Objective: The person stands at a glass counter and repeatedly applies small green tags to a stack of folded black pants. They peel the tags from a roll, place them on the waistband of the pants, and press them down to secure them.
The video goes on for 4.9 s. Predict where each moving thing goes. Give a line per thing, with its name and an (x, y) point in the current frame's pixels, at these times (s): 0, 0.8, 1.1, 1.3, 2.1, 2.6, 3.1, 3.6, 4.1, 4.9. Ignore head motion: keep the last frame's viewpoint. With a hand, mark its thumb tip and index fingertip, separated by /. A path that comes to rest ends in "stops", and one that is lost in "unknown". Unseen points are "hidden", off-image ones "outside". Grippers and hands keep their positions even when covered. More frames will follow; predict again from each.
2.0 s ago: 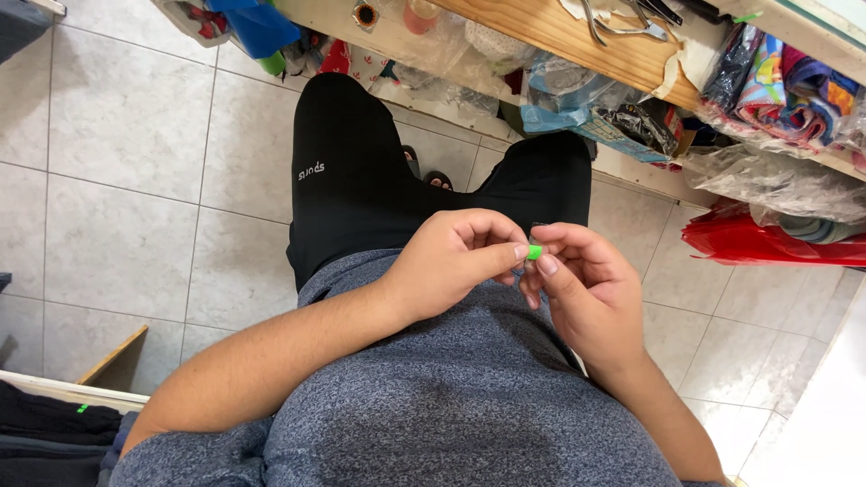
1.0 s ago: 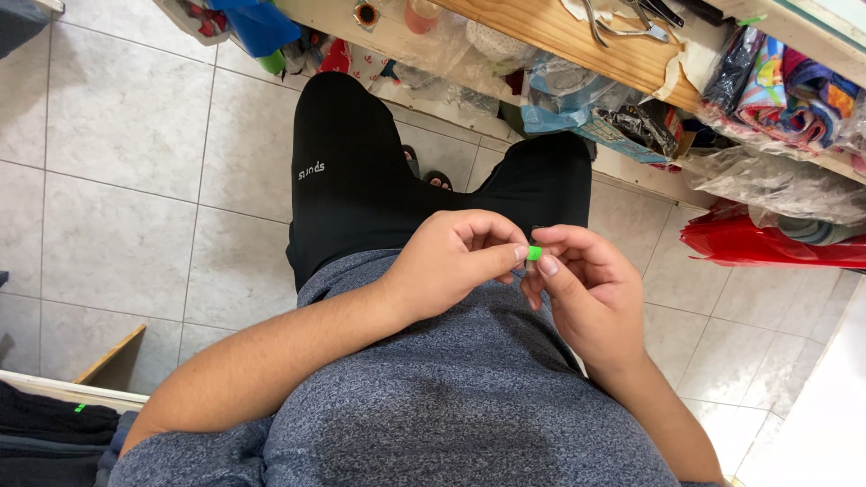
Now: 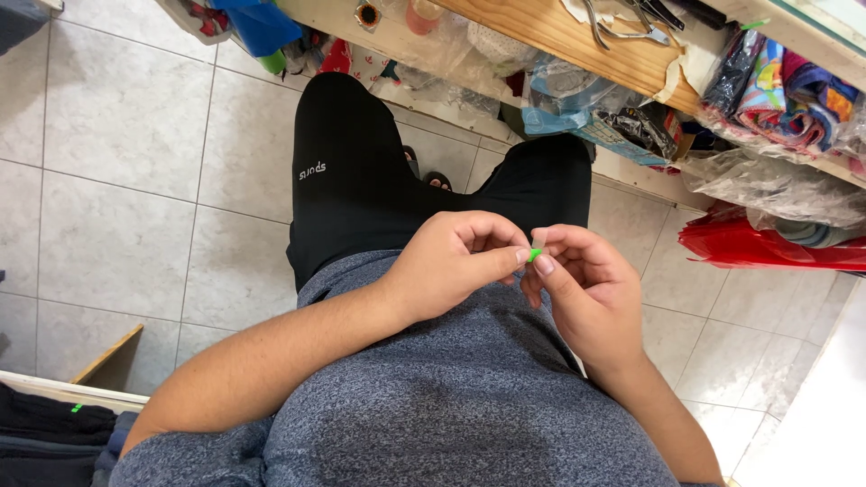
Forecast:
small green tag: (534, 253) (445, 197) outside outside hidden outside outside outside outside outside
left hand: (527, 257)/(538, 251) (433, 204)/(439, 192) outside outside unknown
right hand: (537, 262)/(540, 235) (460, 206)/(453, 189) outside outside unknown

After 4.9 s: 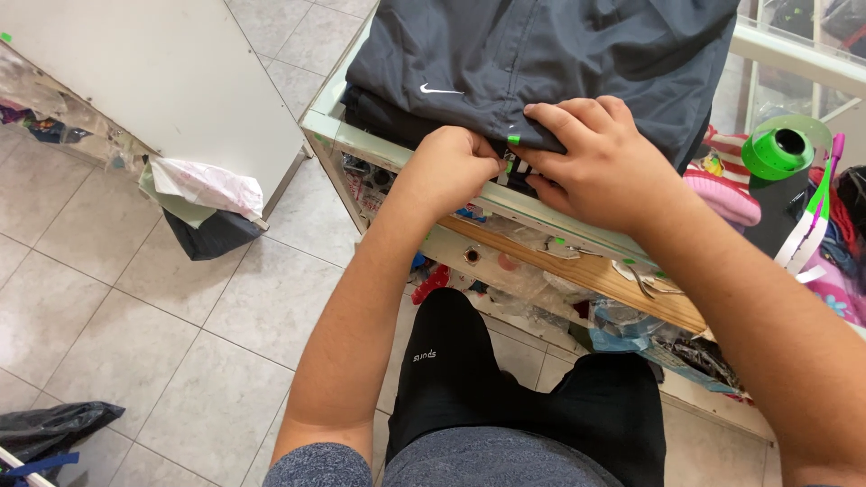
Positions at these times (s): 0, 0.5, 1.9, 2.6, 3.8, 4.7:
small green tag: (507, 166) (508, 166) (516, 150) (520, 141) (520, 141) (520, 152)
folded gray Nike pants: (544, 64) (542, 58) (548, 46) stops
folded black pants with white stripes: (514, 168) (515, 166) (528, 164) stops
left hand: (499, 166)/(477, 186) (495, 169)/(469, 182) (512, 153)/(512, 150) (515, 144)/(513, 141) (512, 141)/(519, 126) (528, 139)/(523, 136)
right hand: (531, 174)/(519, 152) (537, 168)/(517, 146) (542, 145)/(533, 139) (547, 141)/(538, 135) (547, 139)/(540, 133) (546, 147)/(554, 137)

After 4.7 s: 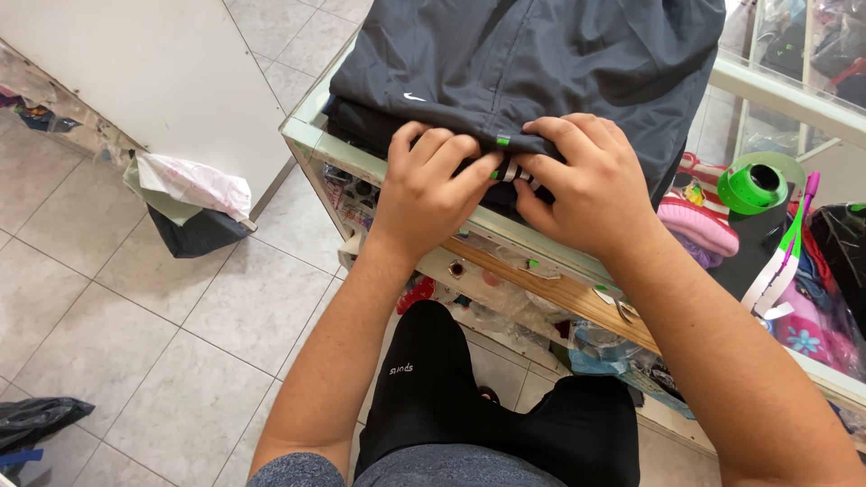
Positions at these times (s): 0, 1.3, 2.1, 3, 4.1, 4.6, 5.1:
roll of green tags: (754, 185) (754, 185) (754, 185) (778, 191) (786, 194) (796, 205) (802, 208)
left hand: (497, 164)/(494, 160) (494, 156)/(503, 151) (522, 191)/(543, 189) (804, 273)/(821, 239) (802, 260)/(799, 256) (819, 264)/(813, 260) (825, 293)/(831, 279)
right hand: (518, 172)/(526, 162) (531, 194)/(539, 142) (862, 320)/(848, 325) (803, 282)/(802, 271) (804, 284)/(802, 280) (820, 291)/(843, 280) (835, 289)/(834, 289)

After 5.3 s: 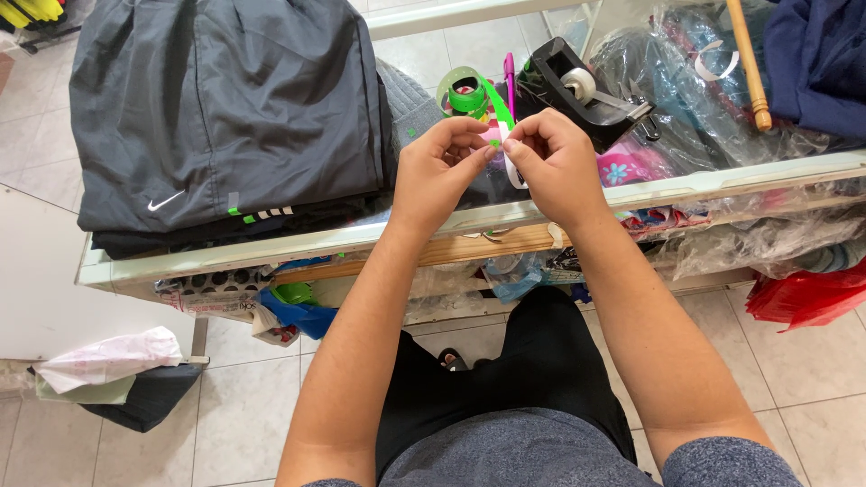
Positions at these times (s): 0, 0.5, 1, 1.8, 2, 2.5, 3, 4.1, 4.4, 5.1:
black tape dispenser: (582, 93) (582, 93) (582, 93) (582, 93) (582, 93) (582, 93) (582, 93) (582, 93) (582, 93) (602, 114)
piece of clear tape: hidden hidden hidden hidden hidden hidden (660, 110) (678, 134) (681, 141) (673, 143)
left hand: (494, 150)/(487, 127) (499, 149)/(494, 142) (490, 154)/(490, 153) (483, 159)/(486, 168) (485, 160)/(486, 168) (484, 159)/(485, 168) (484, 159)/(485, 168) (485, 160)/(487, 171) (487, 160)/(487, 171) (490, 157)/(490, 158)
right hand: (508, 143)/(509, 144) (509, 144)/(508, 146) (512, 144)/(509, 149) (646, 84)/(634, 112) (637, 91)/(630, 112) (642, 88)/(641, 102) (684, 105)/(688, 128) (703, 139)/(687, 148) (696, 148)/(696, 157) (675, 160)/(669, 164)

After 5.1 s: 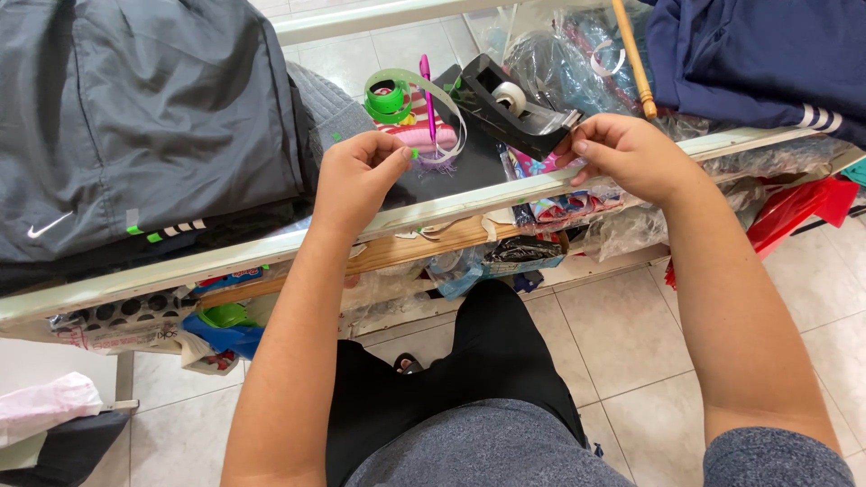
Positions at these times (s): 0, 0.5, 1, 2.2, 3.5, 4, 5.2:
small green tag: (414, 153) (414, 155) (422, 194) (428, 387) stops
piece of clear tape: (574, 131) (575, 145) hidden (430, 374) stops
left hand: (407, 153)/(407, 154) (407, 155)/(406, 156) (414, 193)/(414, 194) (420, 390)/(426, 382) stops
right hand: (577, 146)/(573, 150) (585, 151)/(577, 159) (537, 274)/(532, 269) (438, 397)/(433, 377) stops

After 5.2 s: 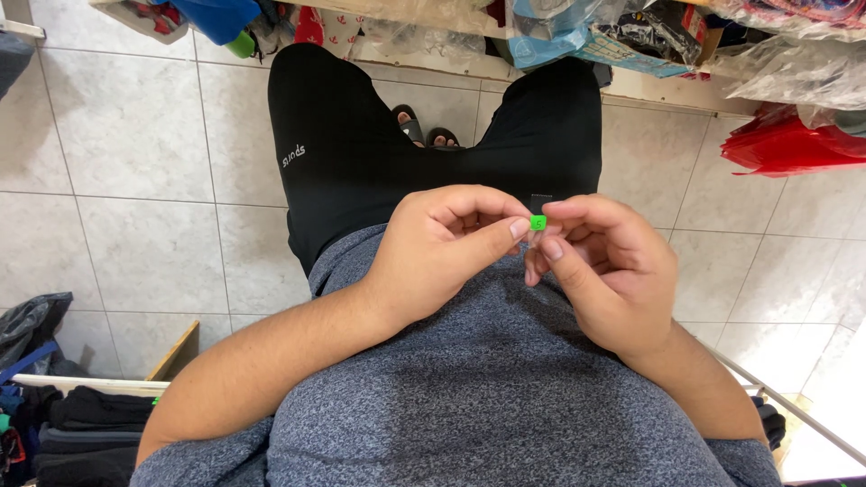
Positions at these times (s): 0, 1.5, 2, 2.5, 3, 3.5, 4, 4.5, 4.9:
small green tag: (537, 222) (532, 228) (519, 226) (485, 220) (412, 197) (206, 28) outside hidden hidden
piece of clear tape: (540, 206) (533, 210) (523, 208) (489, 201) (412, 176) (316, 84) outside hidden hidden
left hand: (529, 225)/(537, 217) (516, 228)/(521, 218) (499, 224)/(508, 221) (463, 218)/(471, 213) (395, 200)/(402, 194) (186, 34)/(210, 43) outside unknown
right hand: (543, 244)/(548, 207) (547, 240)/(545, 212) (550, 225)/(535, 226) (498, 216)/(498, 227) (425, 198)/(424, 202) outside unknown

